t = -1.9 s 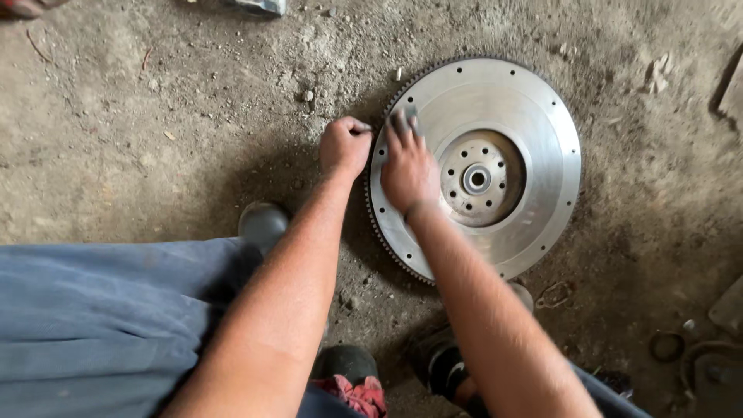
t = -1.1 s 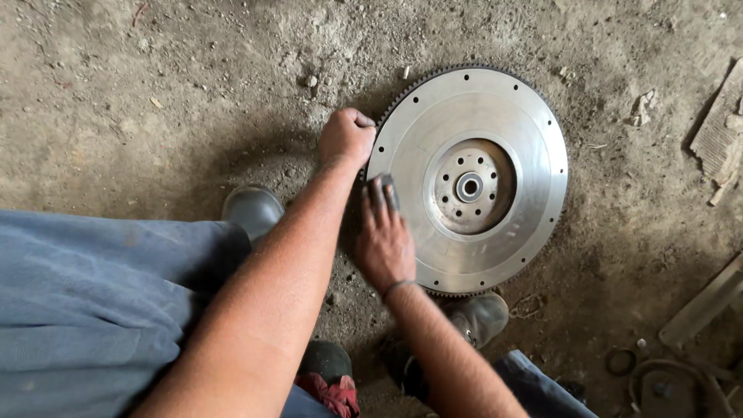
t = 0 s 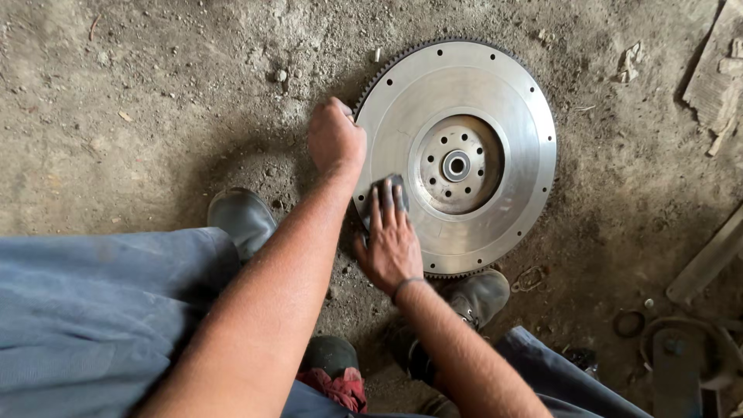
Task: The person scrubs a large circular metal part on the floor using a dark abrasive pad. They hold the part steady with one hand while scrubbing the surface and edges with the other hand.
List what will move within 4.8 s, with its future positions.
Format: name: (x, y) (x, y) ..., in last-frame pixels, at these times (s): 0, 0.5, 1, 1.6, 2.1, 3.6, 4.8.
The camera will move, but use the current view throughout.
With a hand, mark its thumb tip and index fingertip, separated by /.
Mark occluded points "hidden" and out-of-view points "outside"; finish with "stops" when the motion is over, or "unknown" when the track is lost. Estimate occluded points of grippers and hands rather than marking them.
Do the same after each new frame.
large round metal flywheel: (455, 163) (462, 163) (465, 165) (465, 171) (465, 170) (467, 167) (471, 165)
dark abrasive pad: (388, 196) (391, 188) (383, 165) (381, 189) (384, 180) (396, 144) (424, 157)
left hand: (344, 125)/(347, 119) (348, 122)/(351, 119) (352, 122)/(356, 118) (355, 119)/(359, 118) (355, 119)/(360, 118) (368, 118)/(356, 119) (367, 114)/(357, 112)
right hand: (358, 232)/(381, 186) (364, 228)/(381, 181) (364, 201)/(371, 156) (357, 228)/(366, 183) (358, 218)/(366, 173) (365, 187)/(383, 139) (386, 186)/(414, 146)

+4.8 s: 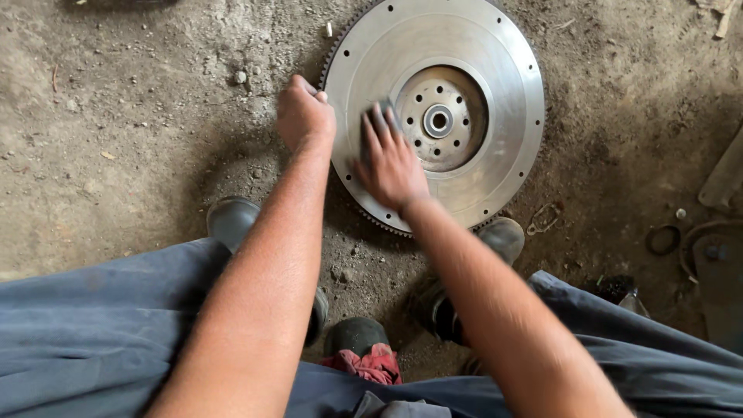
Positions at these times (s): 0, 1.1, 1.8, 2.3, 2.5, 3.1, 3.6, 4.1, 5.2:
dark abrasive pad: (381, 120) (360, 138) (360, 162) (366, 164) (353, 113) (342, 96) (342, 116) (343, 137) (344, 136)
left hand: (320, 93)/(310, 94) (318, 101)/(315, 93) (321, 151)/(321, 154) (314, 100)/(314, 96) (316, 97)/(315, 91) (313, 99)/(316, 92) (309, 96)/(315, 91) stops
right hand: (351, 158)/(369, 112) (342, 179)/(344, 138) (348, 207)/(341, 171) (353, 208)/(349, 163) (347, 156)/(339, 112) (339, 147)/(332, 103) (340, 163)/(327, 118) (346, 179)/(330, 141) (352, 184)/(331, 142)

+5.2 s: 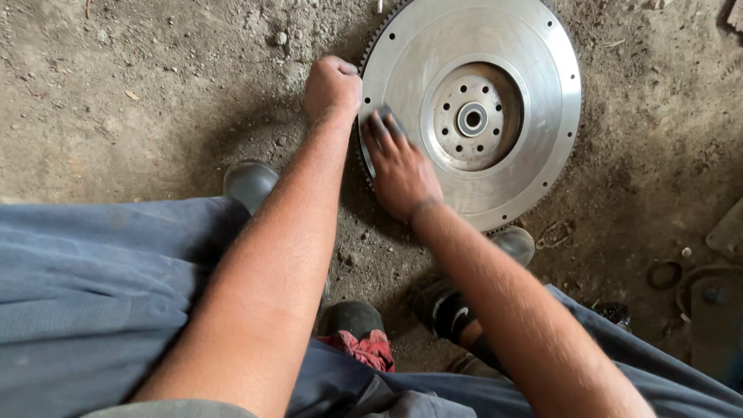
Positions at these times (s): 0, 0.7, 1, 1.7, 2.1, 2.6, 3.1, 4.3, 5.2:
dark abrasive pad: (383, 123) (387, 137) (387, 156) (409, 102) (422, 158) (409, 167) (392, 153) (377, 132) (385, 89)
left hand: (347, 77)/(353, 71) (364, 74)/(355, 75) (360, 74)/(352, 76) (362, 76)/(350, 76) (361, 73)/(352, 74) (364, 78)/(352, 78) (365, 76)/(354, 76) (356, 61)/(351, 85) (357, 92)/(352, 88)
right hand: (382, 174)/(369, 127) (376, 193)/(369, 137) (376, 218)/(373, 159) (384, 167)/(398, 102) (398, 216)/(410, 150) (389, 229)/(401, 161) (374, 219)/(382, 153) (355, 187)/(363, 131) (367, 139)/(364, 87)

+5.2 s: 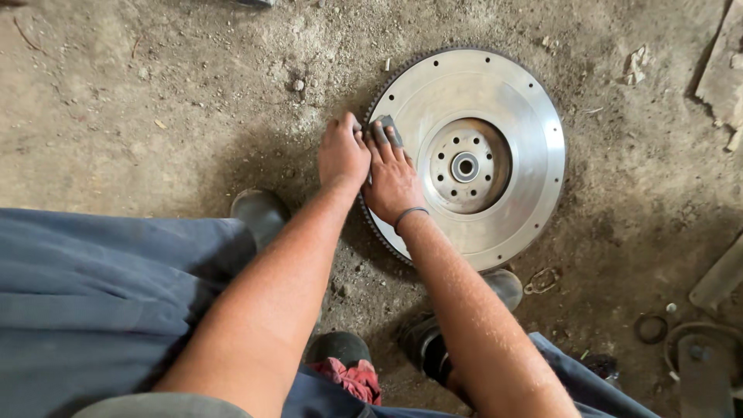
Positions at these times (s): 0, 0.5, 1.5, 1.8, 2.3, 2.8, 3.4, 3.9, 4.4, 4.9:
large round metal flywheel: (464, 164) (463, 165) (463, 161) (465, 155) (461, 140) (461, 145) (464, 153) (473, 156) (485, 175) (492, 179)
dark abrasive pad: (385, 131) (384, 187) (379, 164) (417, 80) (424, 64) (421, 93) (403, 119) (409, 122) (429, 143) (433, 137)
left hand: (360, 132)/(356, 129) (359, 194)/(354, 195) (358, 125)/(359, 123) (358, 125)/(358, 122) (354, 120)/(352, 112) (354, 120)/(352, 115) (354, 120)/(353, 115) (358, 122)/(355, 114) (433, 178)/(426, 130) (435, 178)/(429, 126)
right hand: (367, 175)/(367, 128) (383, 226)/(372, 191) (357, 203)/(362, 163) (400, 111)/(404, 75) (404, 97)/(412, 57) (393, 117)/(412, 79) (380, 150)/(393, 108) (438, 158)/(440, 162) (471, 199)/(465, 212) (470, 204)/(466, 216)

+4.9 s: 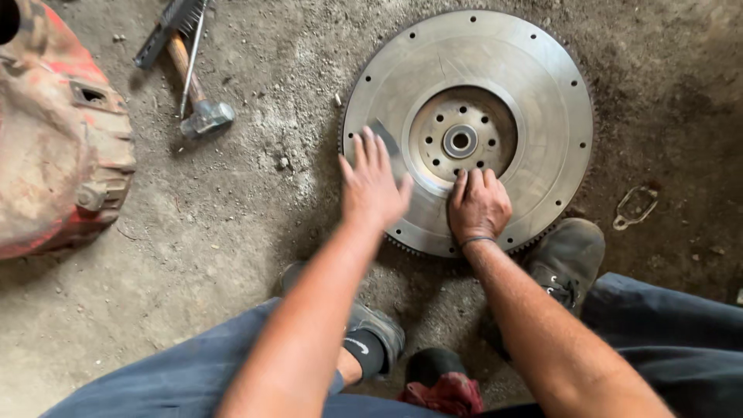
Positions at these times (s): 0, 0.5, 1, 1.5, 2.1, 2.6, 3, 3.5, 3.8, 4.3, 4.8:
large round metal flywheel: (462, 139) (459, 144) (438, 128) (435, 138) (453, 138) (450, 141) (451, 140) (451, 141) (447, 139) (439, 147) (447, 143)
dark abrasive pad: (380, 143) (385, 155) (375, 168) (372, 153) (389, 190) (387, 185) (368, 123) (374, 124) (367, 123) stops
left hand: (409, 173)/(376, 134) (409, 194)/(382, 147) (401, 225)/(384, 169) (409, 199)/(373, 148) (441, 235)/(401, 183) (438, 222)/(396, 175) (417, 160)/(374, 112) (426, 164)/(380, 117) (422, 173)/(378, 120) (419, 175)/(374, 124) (419, 174)/(376, 118)
right hand: (462, 174)/(469, 186) (462, 175)/(467, 186) (375, 167)/(379, 163) (456, 153)/(463, 156) (459, 163)/(472, 165) (457, 167)/(470, 169) (459, 166)/(473, 169) (461, 165)/(476, 170) (496, 160)/(501, 204) (494, 162)/(489, 208) (505, 158)/(510, 169)

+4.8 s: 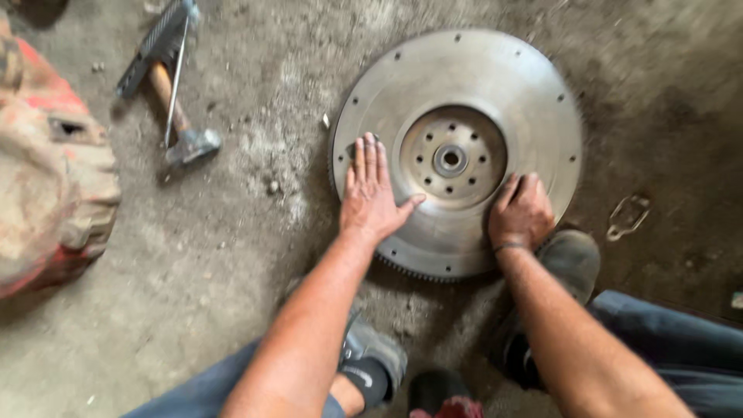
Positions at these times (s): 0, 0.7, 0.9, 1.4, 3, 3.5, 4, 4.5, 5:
large round metal flywheel: (452, 158) (458, 154) (457, 153) (450, 152) (455, 147) (461, 158) (460, 150) (460, 145) (462, 143)
dark abrasive pad: (365, 149) (390, 157) (388, 195) (382, 187) (382, 161) hidden hidden hidden hidden
left hand: (424, 194)/(375, 137) (451, 206)/(401, 148) (446, 238)/(398, 178) (440, 232)/(388, 175) (444, 201)/(391, 154) (446, 200)/(399, 162) unknown
right hand: (515, 170)/(521, 181) (515, 170)/(522, 184) (511, 169)/(520, 183) (507, 167)/(516, 180) (493, 172)/(509, 170) (498, 166)/(511, 167) stops

